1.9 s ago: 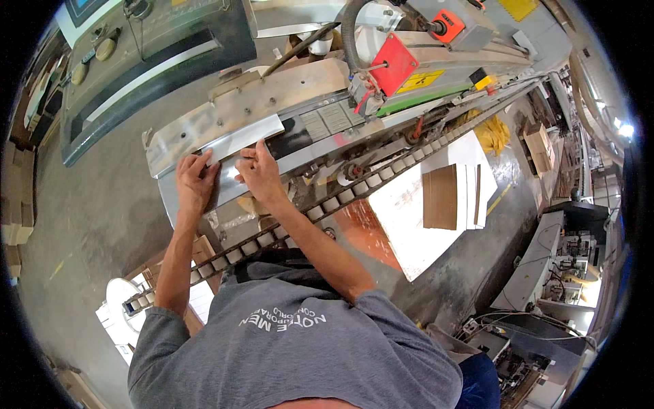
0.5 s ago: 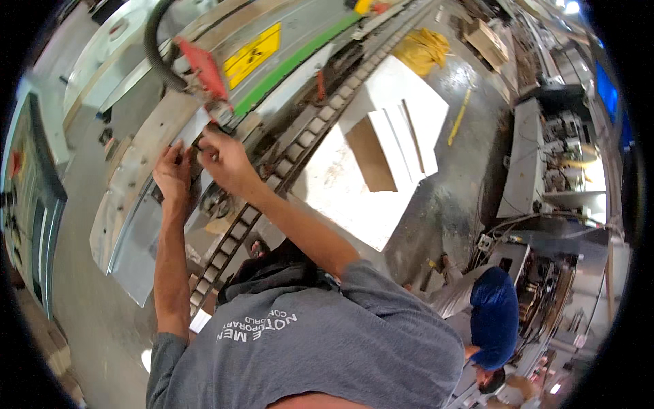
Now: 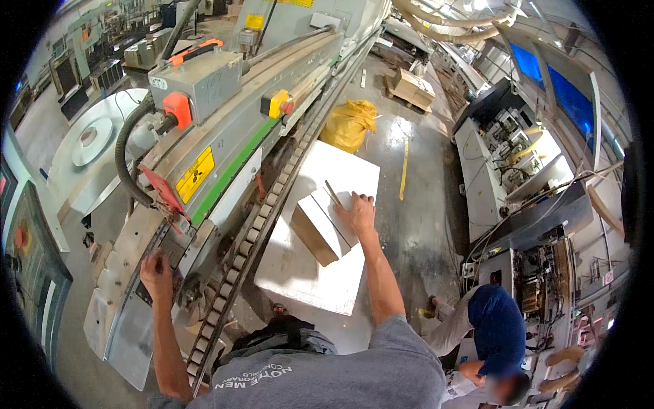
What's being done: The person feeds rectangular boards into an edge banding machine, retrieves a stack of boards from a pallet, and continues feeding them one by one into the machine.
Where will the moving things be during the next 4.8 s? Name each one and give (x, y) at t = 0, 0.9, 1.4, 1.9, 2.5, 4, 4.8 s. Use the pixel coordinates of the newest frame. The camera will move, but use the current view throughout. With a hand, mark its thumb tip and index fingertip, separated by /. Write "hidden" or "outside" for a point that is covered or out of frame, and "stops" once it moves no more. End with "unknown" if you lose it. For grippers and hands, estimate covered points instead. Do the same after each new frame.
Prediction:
narrow white board: (341, 206) (150, 304) (126, 312) (127, 310) (135, 292) hidden hidden
left hand: (163, 258)/(157, 250) (149, 329)/(135, 317) (127, 341)/(118, 334) (127, 340)/(117, 333) (133, 323)/(123, 316) (309, 235)/(298, 233) (303, 229)/(302, 237)
right hand: (337, 207)/(352, 194) (167, 320)/(153, 293) (136, 326)/(140, 299) (135, 327)/(139, 295) (140, 311)/(146, 280) (308, 272)/(326, 261) (338, 281)/(353, 271)

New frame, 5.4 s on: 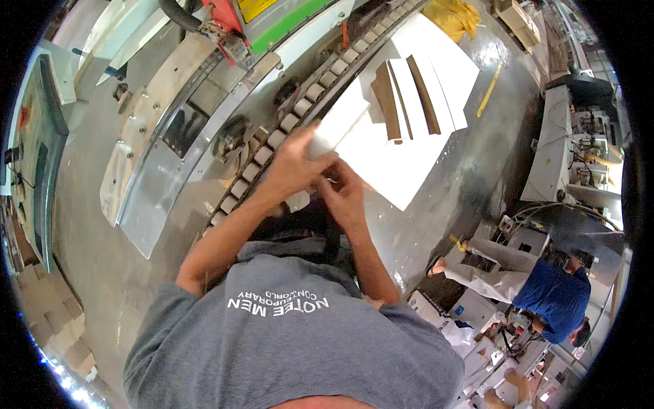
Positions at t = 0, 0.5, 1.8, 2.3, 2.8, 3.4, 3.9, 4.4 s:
narrow white board: (339, 123) (148, 169) (178, 95) (211, 59) hidden hidden hidden hidden
narrow white board: hidden (338, 149) (338, 149) (338, 149) (336, 150) (170, 152) (156, 153) (158, 151)
left hand: (332, 155)/(317, 125) (167, 181)/(149, 161) (184, 126)/(179, 122) (224, 71)/(218, 66) (238, 174)/(230, 157) (171, 187)/(156, 173) (152, 191)/(140, 184) (152, 186)/(142, 178)
right hand: (320, 174)/(321, 161) (217, 192)/(210, 174) (201, 109)/(201, 109) (336, 131)/(350, 115) (339, 146)/(354, 131) (178, 174)/(185, 150) (159, 177)/(166, 169) (157, 176)/(163, 167)

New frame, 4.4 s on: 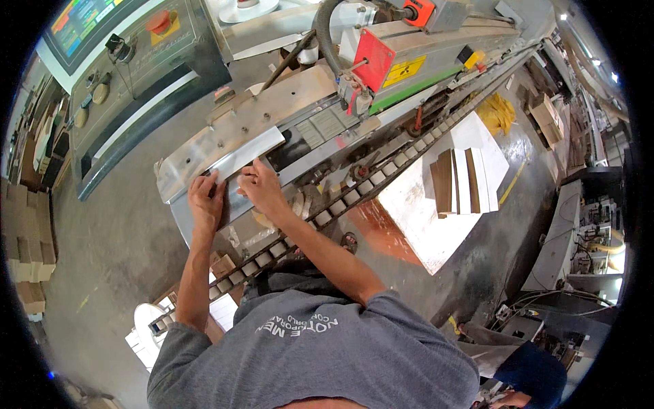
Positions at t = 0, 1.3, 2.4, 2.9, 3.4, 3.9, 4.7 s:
narrow white board: (244, 155) (308, 111) hidden hidden hidden hidden hidden
narrow white board: hidden hidden (449, 182) (451, 181) (451, 181) (442, 176) (456, 200)
left hand: (223, 184)/(216, 173) (308, 123)/(302, 117) (439, 185)/(423, 184) (446, 185)/(435, 191) (456, 189)/(434, 190) (450, 186)/(434, 188) (447, 212)/(455, 174)
right hand: (239, 177)/(245, 172) (359, 146)/(365, 130) (448, 219)/(454, 217) (461, 214)/(458, 211) (455, 220)/(453, 219) (418, 218)/(417, 214) (450, 241)/(465, 228)

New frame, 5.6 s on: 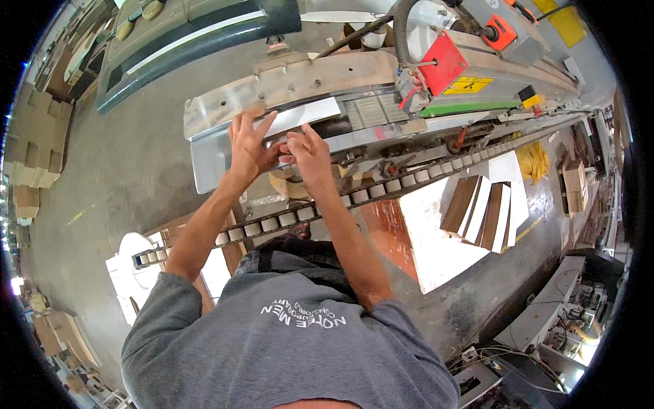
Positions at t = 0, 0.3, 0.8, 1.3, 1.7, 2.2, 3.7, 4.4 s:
narrow white board: (296, 118) (296, 112) (335, 100) (370, 90) hidden hidden hidden hidden
narrow white board: (477, 210) (477, 210) (477, 210) (477, 210) (479, 203) (402, 182) (282, 113) (357, 98)
left hand: (279, 142)/(273, 115) (264, 136)/(261, 123) (307, 119)/(305, 112) (367, 101)/(365, 94) (363, 123)/(363, 114) (362, 182)/(378, 162) (251, 134)/(249, 123) (332, 113)/(330, 104)
right hand: (292, 138)/(301, 125) (291, 133)/(303, 120) (334, 119)/(336, 122) (401, 149)/(408, 135) (466, 210)/(483, 205) (414, 214)/(421, 193) (271, 136)/(282, 125) (354, 111)/(356, 111)

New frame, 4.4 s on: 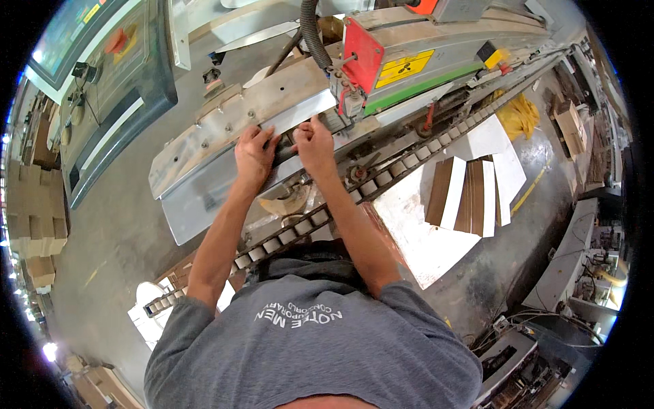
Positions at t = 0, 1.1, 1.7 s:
narrow white board: (453, 194) (374, 177) (230, 158)
left hand: (276, 137)/(272, 129) (306, 193)/(312, 167) (218, 179)/(210, 166)
right hand: (297, 129)/(301, 127) (389, 204)/(387, 180) (235, 183)/(240, 170)

